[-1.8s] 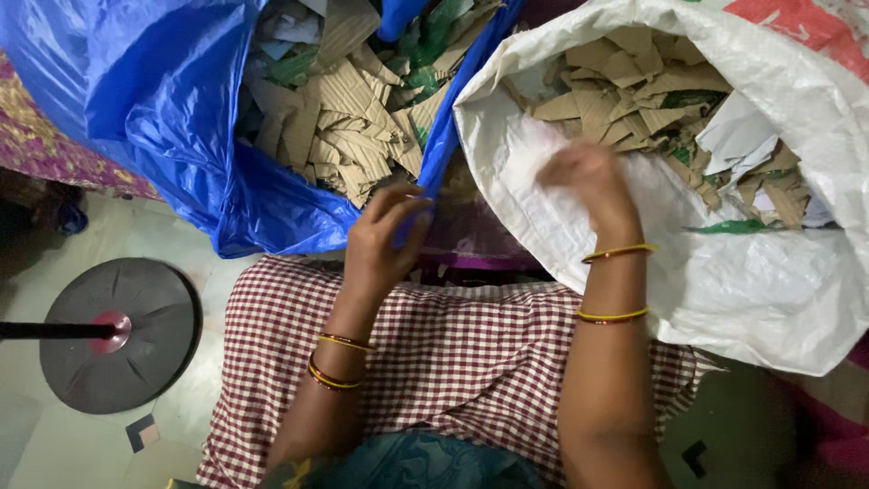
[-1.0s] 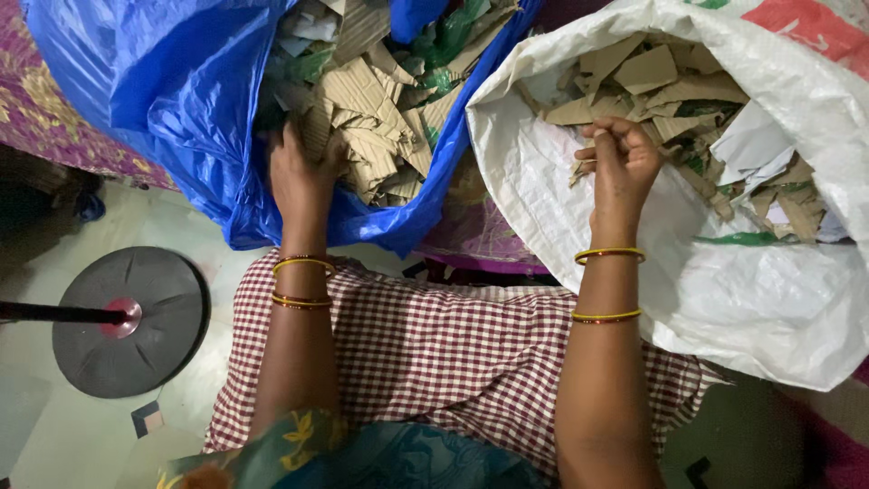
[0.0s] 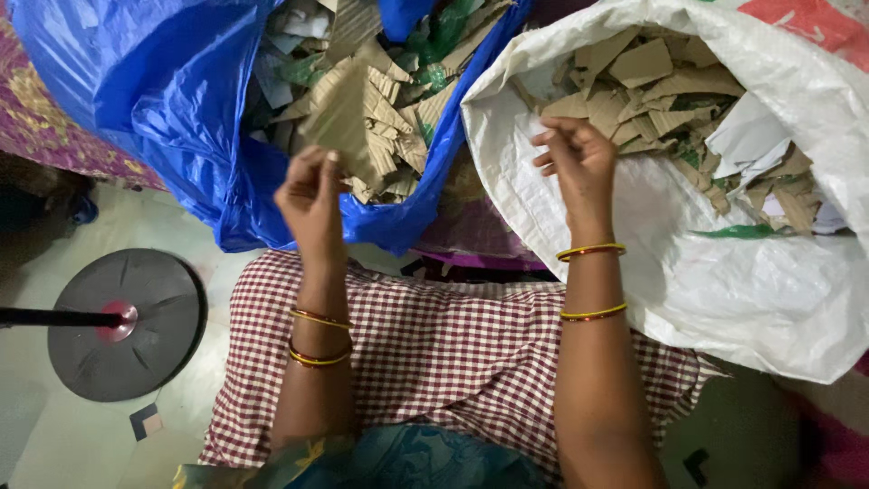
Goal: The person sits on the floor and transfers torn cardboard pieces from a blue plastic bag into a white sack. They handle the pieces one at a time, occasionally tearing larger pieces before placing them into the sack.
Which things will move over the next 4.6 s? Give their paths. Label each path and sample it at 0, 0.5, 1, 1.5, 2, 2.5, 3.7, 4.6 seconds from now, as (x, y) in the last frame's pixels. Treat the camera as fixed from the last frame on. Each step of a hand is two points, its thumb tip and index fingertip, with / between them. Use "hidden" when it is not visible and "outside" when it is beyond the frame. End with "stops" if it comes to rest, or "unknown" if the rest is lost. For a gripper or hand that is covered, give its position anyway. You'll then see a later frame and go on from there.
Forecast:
triangular corrugated cardboard piece: (342, 120) (483, 189) (594, 62) stops
long brown cardboard piece: hidden (351, 96) (351, 96) (351, 96) (353, 89) (323, 51) hidden hidden
left hand: (330, 155)/(334, 154) (454, 212)/(458, 206) (399, 184)/(402, 174) (358, 128)/(358, 101) (328, 115)/(327, 83) (306, 99)/(304, 93) (367, 165)/(362, 150) (363, 132)/(341, 125)
right hand: (550, 131)/(545, 122) (488, 189)/(494, 204) (637, 122)/(632, 112) (654, 111)/(615, 115) (636, 105)/(595, 115) (624, 102)/(585, 114) (617, 119)/(615, 108) (603, 116)/(601, 107)

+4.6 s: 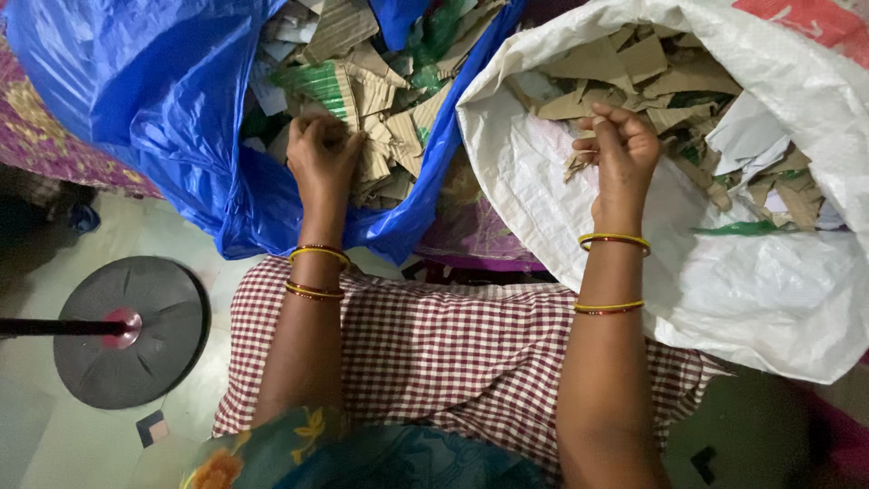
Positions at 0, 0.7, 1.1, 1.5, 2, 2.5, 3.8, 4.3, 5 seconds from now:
green triangular cardboard piece: (315, 87) (388, 126) (432, 167) (487, 147) (578, 122) (655, 62) (655, 62) (655, 62) hidden
broad corrugated cardboard piece: (369, 90) (369, 90) (369, 90) (369, 90) (369, 90) (369, 90) (407, 116) (608, 67) hidden
left hand: (359, 138)/(338, 131) (385, 161)/(374, 169) (435, 201)/(430, 201) (457, 224)/(453, 222) (413, 206)/(414, 202) (392, 186)/(386, 180) (379, 166)/(374, 165) (428, 214)/(423, 196) (484, 265)/(486, 229)
right hand: (600, 117)/(597, 108) (551, 126)/(541, 120) (478, 159)/(460, 151) (485, 163)/(491, 123) (580, 136)/(605, 100) (623, 123)/(640, 101) (582, 119)/(580, 107) (637, 111)/(646, 92) (554, 122)/(551, 119)

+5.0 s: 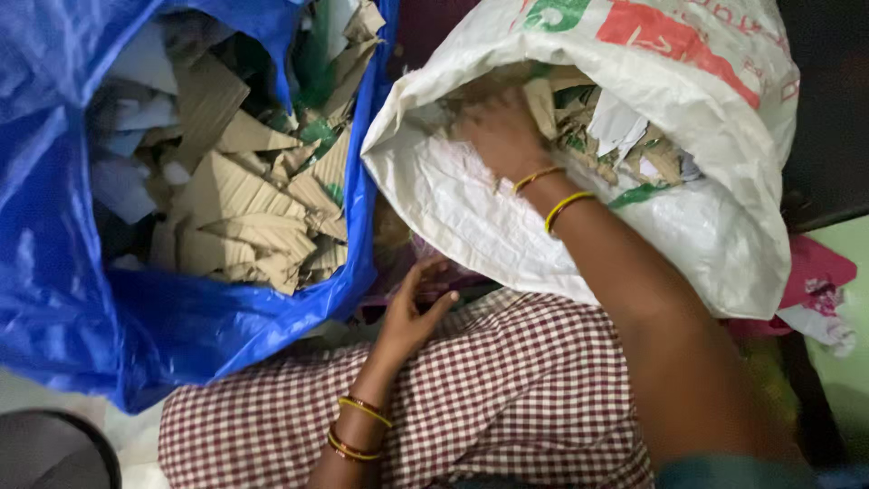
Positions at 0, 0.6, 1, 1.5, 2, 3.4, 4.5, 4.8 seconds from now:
large triangular cardboard piece: (231, 193) (231, 193) (231, 193) (231, 193) (250, 194) (490, 130) stops
narrow tan cardboard piece: hidden hidden hidden hidden hidden (292, 232) (404, 236) (481, 194)
left hand: (456, 296)/(444, 259) (448, 296)/(445, 274) (449, 290)/(451, 285) (335, 268)/(328, 259) (261, 218)/(204, 175) (312, 259)/(283, 241) (391, 268)/(403, 253) (397, 264)/(400, 242)
right hand: (471, 133)/(465, 129) (625, 7)/outside (572, 47)/(589, 29) (486, 164)/(482, 153) (469, 172)/(463, 161) (512, 139)/(515, 112) (447, 212)/(432, 216) (498, 178)/(502, 179)

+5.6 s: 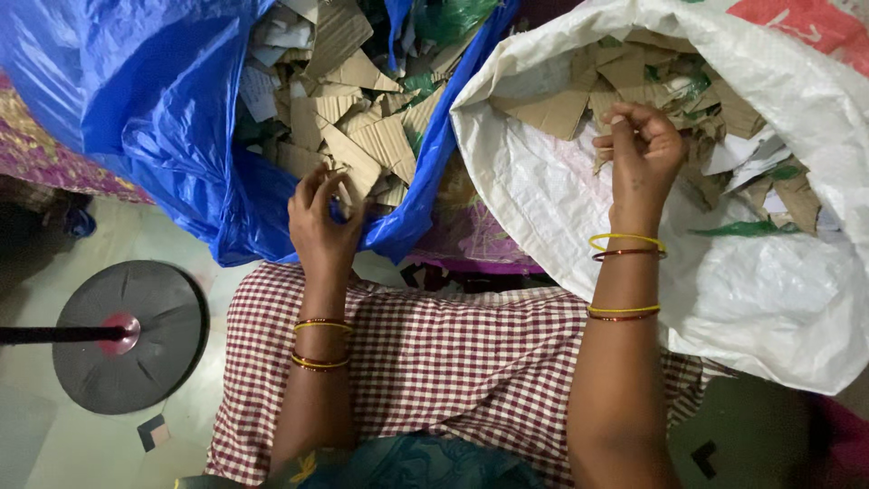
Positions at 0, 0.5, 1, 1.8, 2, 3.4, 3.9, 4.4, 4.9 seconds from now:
pointed cardboard wedge: (350, 159) (310, 138) (498, 197) (627, 105) (627, 105) hidden hidden hidden hidden
smooth brown cardboard triangle: hidden hidden hidden (361, 119) (395, 149) (653, 114) stops
small tan cardboard piece: hidden hidden hidden hidden hidden (353, 133) (355, 142) (362, 140) (487, 194)
left hand: (365, 202)/(337, 174) (303, 185)/(300, 175) (441, 234)/(443, 220) (398, 173)/(382, 115) (377, 163)/(371, 129) (475, 261)/(473, 250) (368, 182)/(337, 147) (362, 173)/(344, 161) (447, 218)/(441, 200)
right hand: (620, 117)/(616, 110) (583, 128)/(576, 128) (511, 187)/(508, 188) (612, 127)/(652, 90) (607, 123)/(635, 92) (533, 171)/(527, 163) (523, 182)/(526, 163) (518, 176)/(521, 159) (502, 184)/(495, 166)

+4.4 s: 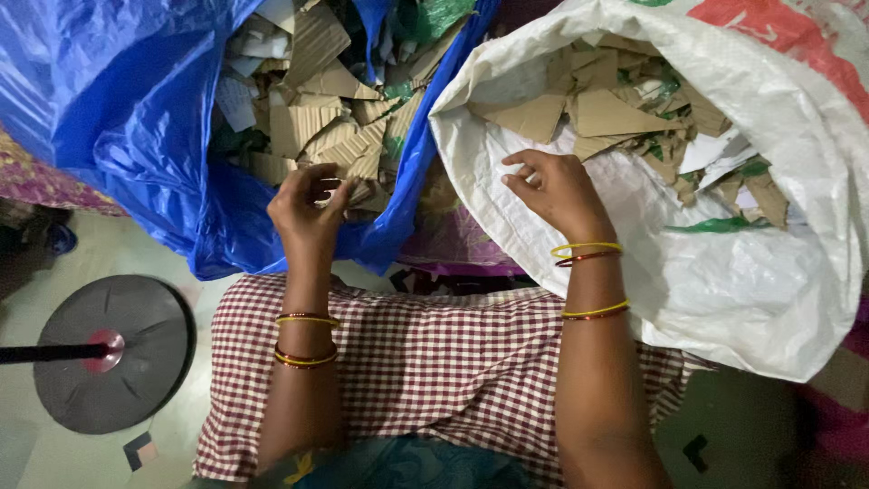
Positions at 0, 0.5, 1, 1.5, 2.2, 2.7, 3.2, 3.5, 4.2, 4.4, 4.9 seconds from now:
small tan cardboard piece: (350, 149) (474, 199) hidden hidden hidden hidden hidden hidden hidden hidden hidden
small dark green scrap: hidden hidden hidden hidden hidden (274, 110) (412, 197) (550, 100) hidden hidden hidden
ribbed tan cardboard piece: hidden hidden hidden hidden (325, 159) (325, 159) (325, 159) (325, 159) (321, 155) (318, 151) (288, 145)
left hand: (351, 182)/(333, 170) (435, 223)/(429, 206) (425, 233)/(426, 217) (379, 234)/(380, 220) (326, 206)/(317, 190) (295, 126)/(285, 123) (390, 200)/(382, 204) (367, 219)/(364, 199) (342, 192)/(318, 175) (318, 185)/(310, 182) (267, 183)/(276, 180)
right hand: (503, 181)/(506, 164) (489, 189)/(481, 172) (534, 150)/(530, 138) (599, 139)/(614, 121) (535, 134)/(533, 131) (522, 132)/(519, 126) (455, 190)/(451, 169) (594, 121)/(602, 113) (618, 123)/(617, 110) (605, 122)/(604, 108) (519, 134)/(511, 129)

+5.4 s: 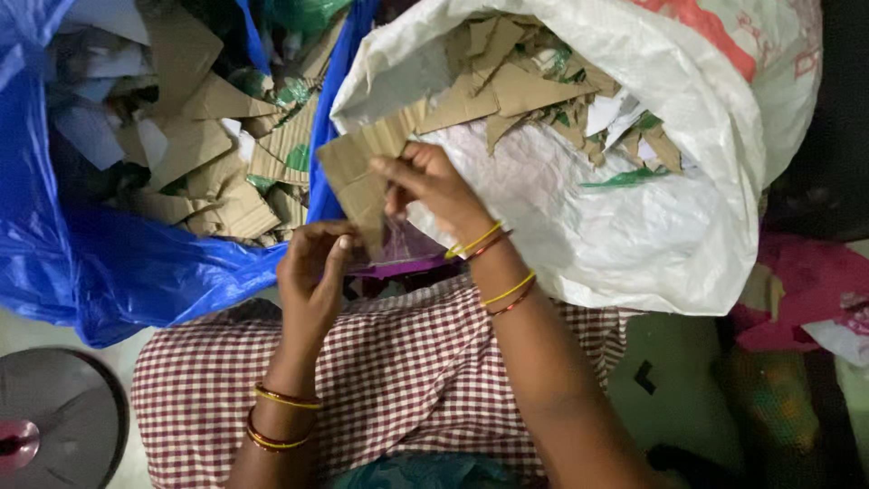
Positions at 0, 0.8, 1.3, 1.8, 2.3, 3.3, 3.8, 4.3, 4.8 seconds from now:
ribbed tan cardboard piece: (369, 166) (527, 78) (527, 78) (527, 78) (527, 78) (527, 78) (527, 78) hidden hidden
dark brown cardboard strip: (181, 52) (181, 52) (181, 52) (181, 52) (181, 52) (181, 52) (203, 52) (509, 68) hidden
left hand: (344, 244)/(344, 233) (370, 372)/(348, 354) (400, 426)/(379, 407) (318, 376)/(287, 349) (263, 374)/(213, 354) (100, 291)/(95, 238) (209, 243)/(202, 216) (218, 234)/(201, 210) (219, 232)/(205, 209)
right hand: (383, 165)/(390, 179) (502, 107)/(554, 79) (482, 115)/(526, 87) (511, 112)/(549, 82) (511, 91)/(548, 60) (221, 138)/(194, 99) (250, 78)/(244, 58) (529, 107)/(533, 104) (393, 156)/(385, 147)

